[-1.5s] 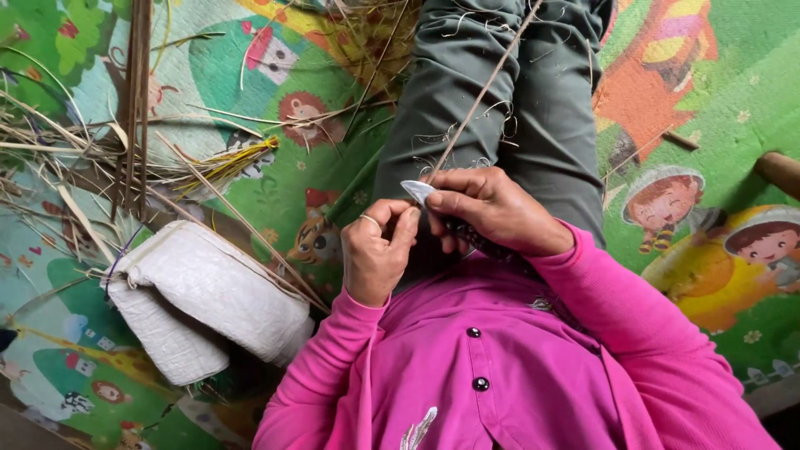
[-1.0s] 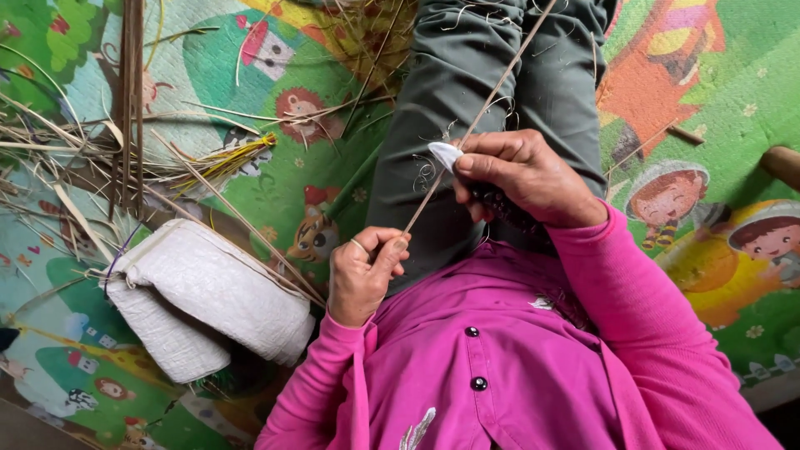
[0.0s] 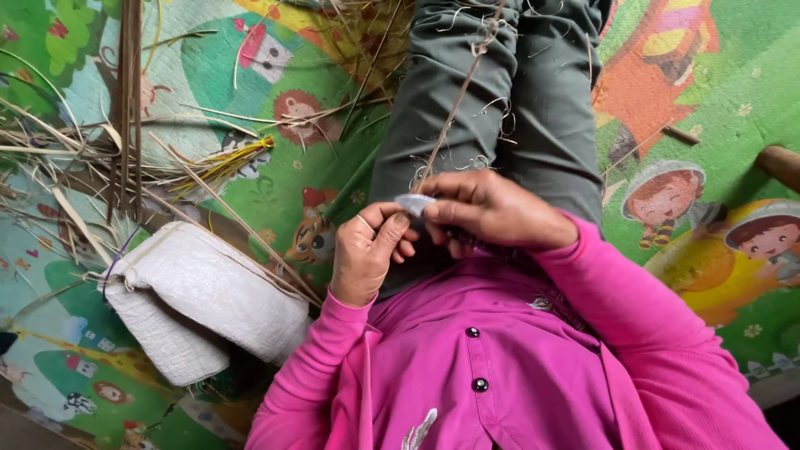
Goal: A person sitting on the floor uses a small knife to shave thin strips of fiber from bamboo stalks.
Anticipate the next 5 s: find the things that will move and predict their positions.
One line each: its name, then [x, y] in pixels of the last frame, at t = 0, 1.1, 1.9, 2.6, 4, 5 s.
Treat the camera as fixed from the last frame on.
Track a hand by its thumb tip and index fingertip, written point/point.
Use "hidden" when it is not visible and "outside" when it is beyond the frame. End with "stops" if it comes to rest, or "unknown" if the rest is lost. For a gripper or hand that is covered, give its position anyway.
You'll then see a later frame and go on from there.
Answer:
black-handled folding knife: [452, 228] [496, 173] [493, 191] [446, 234] [451, 213] [535, 108]
long thin bamboo strip: [459, 103] [470, 131] [478, 134] [469, 118] [463, 111] [456, 129]
left hand: [401, 217]/[409, 216] [395, 264]/[404, 267] [398, 267]/[406, 274] [403, 237]/[403, 230] [410, 210]/[409, 210] [374, 251]/[371, 244]
right hand: [436, 202]/[411, 191] [477, 147]/[459, 147] [476, 167]/[456, 166] [425, 218]/[412, 224] [428, 192]/[423, 203] [510, 66]/[497, 66]

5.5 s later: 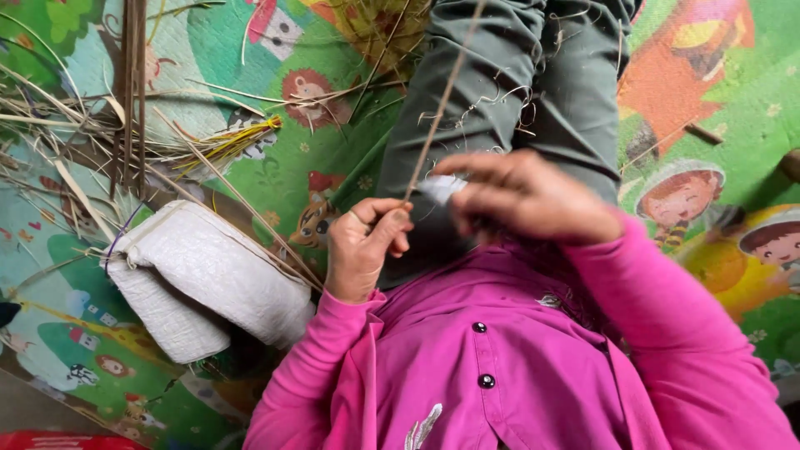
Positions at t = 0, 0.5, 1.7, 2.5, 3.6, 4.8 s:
black-handled folding knife: [481, 215] [464, 229] [679, 38] [478, 215] [460, 226] [467, 218]
long thin bamboo strip: [445, 98] [481, 101] [463, 122] [492, 109] stops
left hand: [402, 214]/[406, 208] [418, 219]/[423, 216] [378, 244]/[383, 246] [425, 232]/[431, 240] [419, 220]/[424, 220] [416, 223]/[418, 220]
right hand: [469, 187]/[439, 165] [444, 210]/[423, 212] outside [460, 195]/[449, 204] [445, 213]/[421, 200] [450, 194]/[440, 202]

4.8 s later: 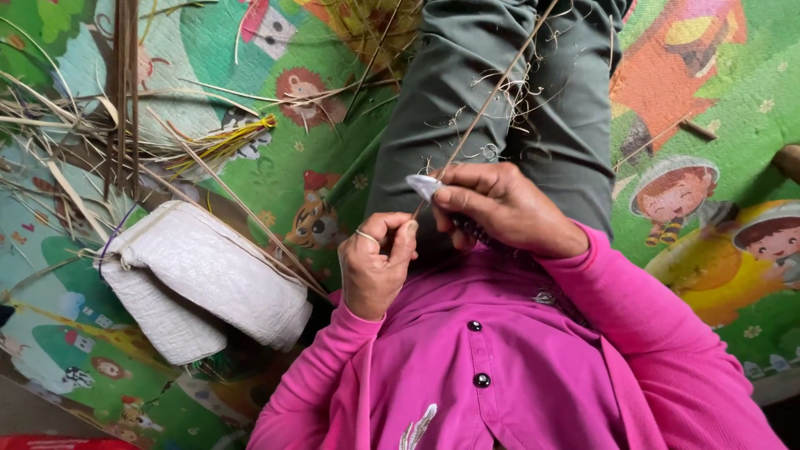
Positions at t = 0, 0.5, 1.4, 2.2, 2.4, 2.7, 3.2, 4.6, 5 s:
black-handled folding knife: [461, 217] [544, 126] [464, 215] [513, 180] [449, 242] [493, 196] [524, 171] [710, 73] [586, 155]
long thin bamboo strip: [486, 103] [480, 125] [477, 105] [443, 113] [476, 106] [495, 122] [467, 117] [203, 231] hidden
left hand: [410, 223]/[413, 220] [380, 250]/[383, 246] [405, 228]/[411, 230] [381, 247]/[389, 247] [398, 244]/[404, 245] [392, 261]/[398, 266] [390, 242]/[394, 245] [235, 198]/[234, 196] unknown
right hand: [444, 194]/[433, 202] [528, 83]/[508, 75] [446, 194]/[426, 196] [501, 151]/[474, 108] [432, 231]/[412, 228] [476, 175]/[458, 178] [510, 136]/[490, 100] outside [591, 105]/[569, 85]

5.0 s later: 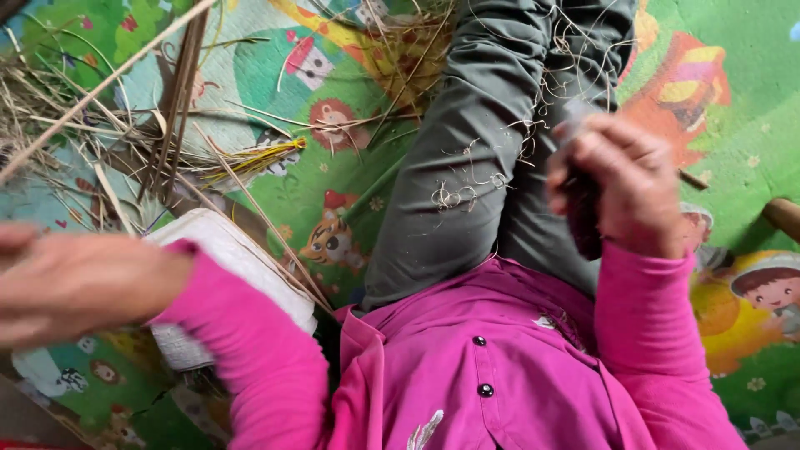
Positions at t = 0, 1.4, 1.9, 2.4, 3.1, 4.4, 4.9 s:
black-handled folding knife: [580, 188] [490, 263] [490, 263] [490, 263] [526, 229] [481, 237] [482, 246]
long thin bamboo strip: hidden [363, 174] [350, 122] [382, 117] [449, 129] [505, 130] [506, 136]
right hand: [583, 142]/[564, 125] [519, 133]/[525, 141] [625, 111]/[643, 122] [615, 112]/[660, 80] [495, 206]/[482, 191] [465, 201]/[437, 191] [466, 219]/[441, 210]

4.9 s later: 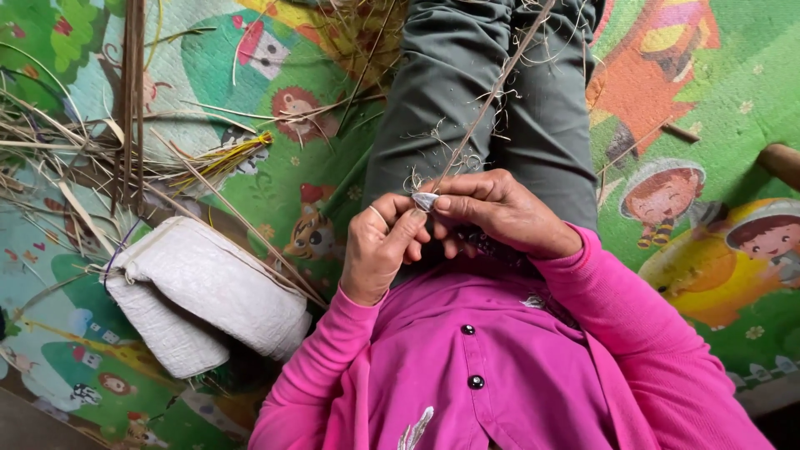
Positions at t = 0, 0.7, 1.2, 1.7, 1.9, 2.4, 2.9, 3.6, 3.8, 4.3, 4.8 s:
black-handled folding knife: [468, 229] [484, 208] [514, 171] [562, 122] [591, 95] [455, 230] [447, 223] [486, 185] [498, 170] [512, 141] [459, 228]
long thin bamboo strip: [485, 106] [489, 122] [478, 147] [468, 155] [458, 157] [452, 119] [461, 121] [465, 135] [466, 139] [453, 141] [462, 114]
left hand: [419, 211]/[424, 216] [410, 236]/[415, 240] [386, 263]/[391, 269] [352, 286]/[358, 285] [337, 288]/[342, 286] [391, 225]/[395, 226] [395, 223]/[395, 223] [382, 248]/[383, 250] [376, 259]/[375, 259] [372, 265]/[370, 245] [411, 218]/[411, 215]
right hand: [447, 202]/[420, 194] [462, 177]/[445, 178] [493, 133]/[481, 136] [550, 79]/[539, 77] [580, 44]/[570, 43] [436, 200]/[414, 187] [423, 195]/[411, 202] [460, 149]/[449, 152] [477, 132]/[465, 135] [486, 103]/[472, 103] [429, 200]/[427, 215]

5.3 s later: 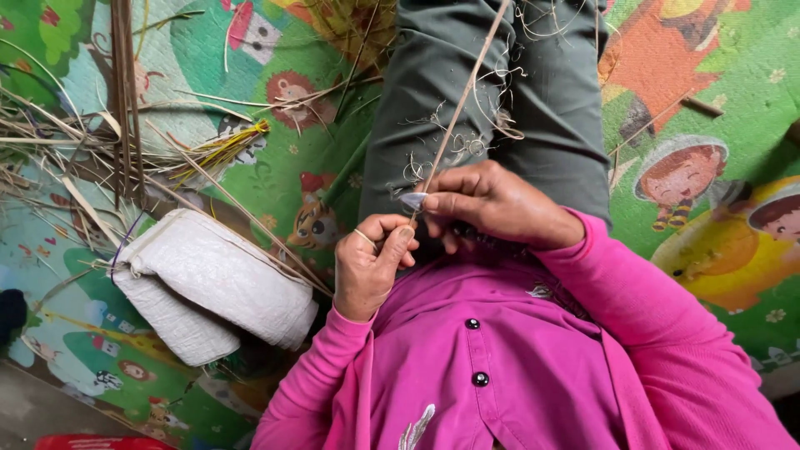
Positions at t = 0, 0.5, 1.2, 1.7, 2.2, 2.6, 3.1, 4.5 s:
black-handled folding knife: [458, 225] [501, 158] [462, 224] [478, 214] [508, 169] [465, 232] [478, 205] [452, 228]
long thin bamboo strip: [459, 110] [467, 131] [454, 128] [480, 112] [482, 124] [477, 104] [479, 112] [450, 91]
left hand: [408, 231]/[412, 227] [388, 261]/[392, 257] [415, 210]/[419, 212] [418, 220]/[422, 228] [409, 241]/[415, 248] [413, 222]/[418, 226] [409, 237]/[415, 242] [399, 201]/[404, 197]
right hand: [431, 201]/[425, 216] [474, 123]/[465, 134] [432, 200]/[423, 212] [448, 187]/[446, 205] [482, 135]/[468, 145] [440, 205]/[432, 220] [450, 179]/[447, 197] [426, 204]/[400, 192]

